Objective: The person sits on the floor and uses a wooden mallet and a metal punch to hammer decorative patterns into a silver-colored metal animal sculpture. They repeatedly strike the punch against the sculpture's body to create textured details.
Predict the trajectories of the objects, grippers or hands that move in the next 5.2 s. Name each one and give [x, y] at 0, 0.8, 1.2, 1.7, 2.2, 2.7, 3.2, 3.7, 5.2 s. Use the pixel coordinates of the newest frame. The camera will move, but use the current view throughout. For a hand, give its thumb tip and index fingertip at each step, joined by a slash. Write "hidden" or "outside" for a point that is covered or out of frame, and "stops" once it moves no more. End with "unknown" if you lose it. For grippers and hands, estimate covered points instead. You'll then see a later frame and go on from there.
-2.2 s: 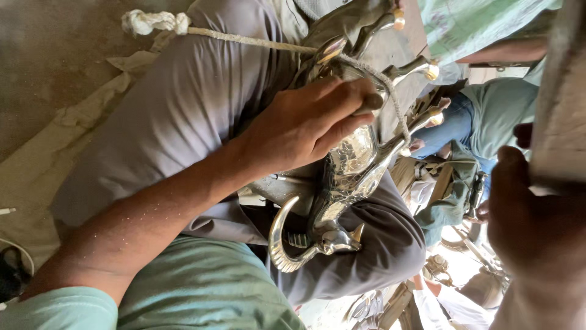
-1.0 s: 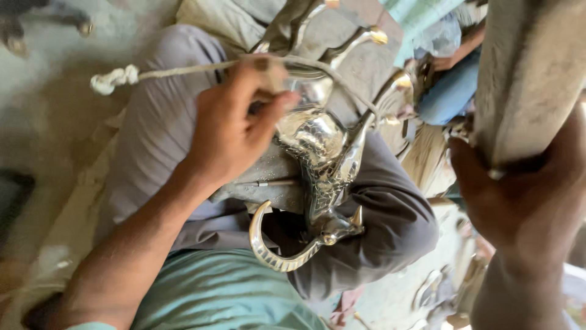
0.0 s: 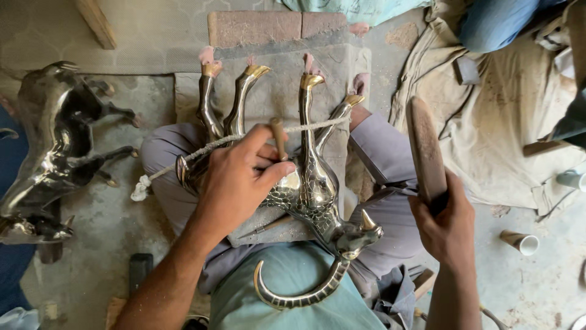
wooden mallet stick: [430, 170] [410, 165] [414, 160] [412, 174] [404, 178] [389, 188] [404, 165] [386, 155] [391, 157]
metal punch: [279, 142] [319, 157] [320, 161] [320, 161] [323, 164] [322, 169] [302, 156] [304, 157] [306, 160]
left hand: [289, 168]/[279, 144] [311, 178]/[315, 150] [311, 180]/[314, 155] [312, 181]/[316, 156] [313, 185]/[318, 160] [312, 188]/[322, 160] [303, 179]/[293, 160] [302, 180]/[300, 158] [299, 185]/[301, 162]
right hand: [414, 199]/[433, 174] [400, 189]/[416, 159] [401, 194]/[416, 170] [407, 195]/[419, 173] [408, 204]/[418, 177] [406, 207]/[408, 180] [422, 187]/[426, 159] [406, 183]/[406, 145] [407, 184]/[410, 151]

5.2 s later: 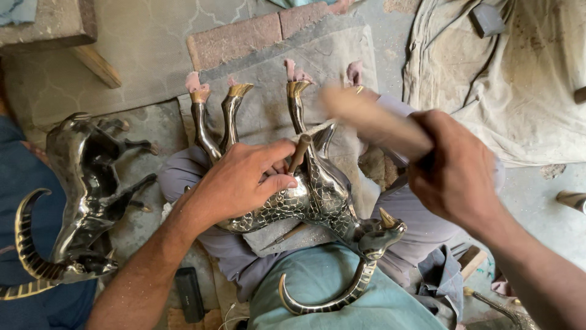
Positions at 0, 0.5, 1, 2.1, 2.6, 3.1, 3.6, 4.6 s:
wooden mallet stick: [396, 131] [389, 158] [409, 146] [396, 163] [414, 170] [409, 206] [404, 160] [412, 149]
metal punch: [299, 156] [304, 158] [312, 157] [287, 187] [303, 194] [316, 206] [295, 189] [299, 189]
left hand: [296, 184]/[294, 159] [299, 183]/[303, 152] [303, 185]/[309, 150] [291, 203]/[286, 174] [296, 210]/[303, 185] [290, 211]/[313, 200] [296, 208]/[297, 177] [295, 207]/[297, 180]
right hand: [420, 158]/[417, 121] [413, 180]/[408, 145] [411, 172]/[417, 140] [403, 178]/[405, 149] [403, 189]/[408, 165] [403, 187]/[423, 174] [416, 165]/[414, 143] [401, 168]/[405, 143]

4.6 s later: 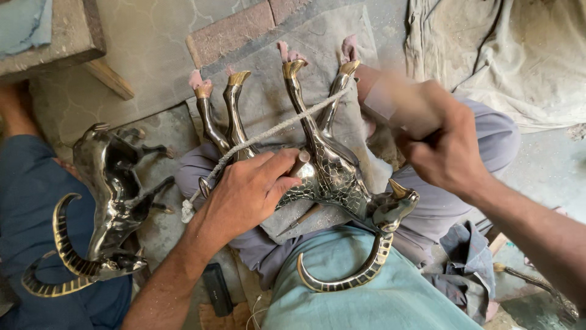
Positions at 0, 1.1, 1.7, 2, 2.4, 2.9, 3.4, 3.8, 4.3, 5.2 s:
wooden mallet stick: [410, 112] [407, 113] [387, 97] [390, 126] [418, 136] [428, 118] [419, 140] [442, 134] [433, 136] [408, 136]
metal punch: [299, 164] [302, 165] [288, 155] [289, 159] [312, 161] [319, 156] [321, 160] [323, 160] [323, 161] [321, 155]
left hand: [297, 182]/[295, 155] [298, 184]/[300, 157] [297, 177]/[283, 150] [296, 177]/[281, 158] [307, 181]/[314, 149] [306, 176]/[312, 152] [306, 179]/[314, 154] [304, 178]/[316, 154] [306, 180]/[319, 153] [317, 176]/[323, 149]
right hand: [401, 134]/[401, 107] [411, 142]/[407, 117] [410, 119]/[395, 93] [406, 138]/[398, 107] [426, 140]/[416, 116] [404, 145]/[410, 128] [420, 151]/[426, 131] [421, 162]/[426, 141] [423, 165]/[430, 138] [422, 150]/[417, 120]

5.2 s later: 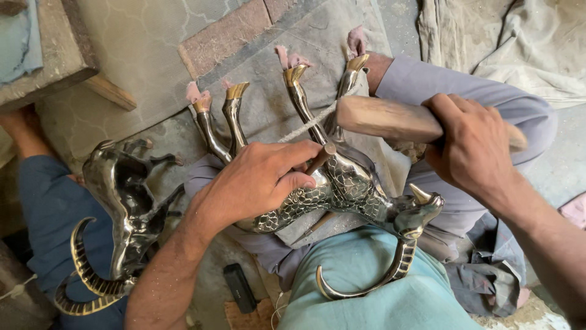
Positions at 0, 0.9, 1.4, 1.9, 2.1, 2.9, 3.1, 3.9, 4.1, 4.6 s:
wooden mallet stick: [417, 124] [405, 138] [456, 108] [437, 150] [432, 157] [455, 137] [465, 99] [391, 120] [378, 148] [373, 139]
metal punch: [320, 160] [317, 166] [317, 167] [324, 163] [324, 163] [304, 144] [313, 146] [314, 148] [314, 152] [313, 153]
left hand: [316, 184]/[320, 154] [304, 182]/[317, 159] [301, 179]/[319, 157] [298, 172]/[322, 151] [308, 177]/[323, 152] [310, 170]/[301, 142] [310, 171]/[305, 141] [313, 171]/[305, 146] [313, 173]/[307, 147] [315, 176]/[308, 154]
right hand: [434, 137]/[426, 105] [426, 155]/[422, 121] [421, 140]/[434, 127] [452, 173]/[449, 139] [449, 172]/[452, 138] [459, 187]/[488, 166] [450, 161]/[481, 116] [408, 188]/[420, 127] [404, 199]/[403, 138] [410, 195]/[409, 131]

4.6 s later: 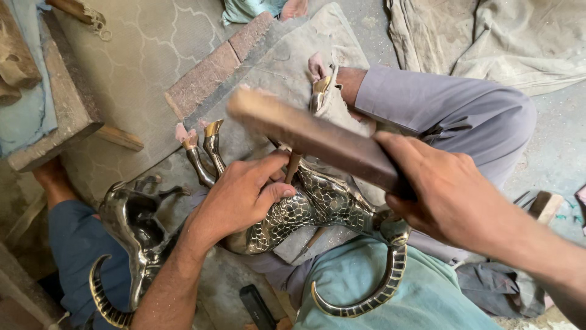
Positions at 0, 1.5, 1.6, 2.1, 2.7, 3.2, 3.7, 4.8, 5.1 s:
wooden mallet stick: [343, 148] [364, 140] [357, 166] [445, 118] [471, 117] [494, 91] [357, 84] [312, 110] [326, 111]
metal punch: [292, 168] [295, 172] [294, 174] [187, 230] [219, 263] [251, 203] [281, 179] [280, 177] [278, 184]
left hand: [296, 189]/[288, 169] [296, 191]/[292, 164] [295, 192]/[292, 165] [213, 228]/[191, 220] [234, 258]/[206, 251] [267, 199]/[239, 192] [296, 176]/[277, 167] [289, 175]/[281, 175] [288, 176]/[279, 170]
right hand: [387, 199]/[376, 137] [385, 205]/[398, 144] [389, 214]/[381, 150] [440, 183]/[463, 147] [447, 160]/[473, 145] [473, 160]/[498, 115] [387, 74]/[356, 46] [346, 83]/[311, 70] [333, 83]/[319, 73]

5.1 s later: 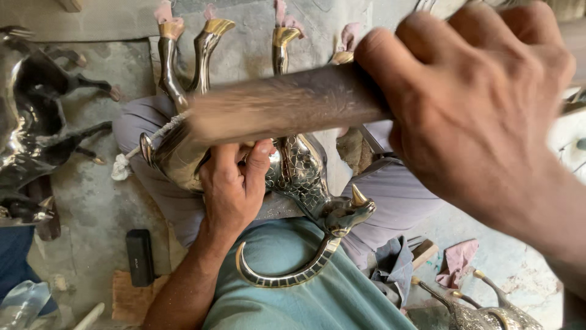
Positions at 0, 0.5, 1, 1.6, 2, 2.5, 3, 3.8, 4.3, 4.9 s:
wooden mallet stick: [366, 94] [384, 100] [386, 82] [406, 82] [403, 103] [428, 81] [414, 133] [433, 131] [460, 173] [435, 164]
metal punch: [247, 147] [248, 158] [284, 126] [287, 142] [289, 139] [282, 142] [289, 149] [319, 151] [208, 145] [243, 147]
left hand: [265, 144]/[255, 133] [271, 149]/[264, 139] [293, 143]/[283, 124] [298, 156]/[291, 131] [302, 153]/[293, 126] [293, 154]/[284, 130] [300, 158]/[293, 138] [325, 169]/[321, 144] [233, 145]/[215, 126] [265, 151]/[246, 133]
right hand: [388, 71]/[389, 52] [377, 78]/[396, 67] [427, 113]/[418, 88] [419, 124]/[421, 76] [438, 111]/[418, 77] [407, 130]/[418, 88] [427, 130]/[422, 110] [431, 169]/[441, 137] [430, 203]/[451, 187] [413, 203]/[438, 164]

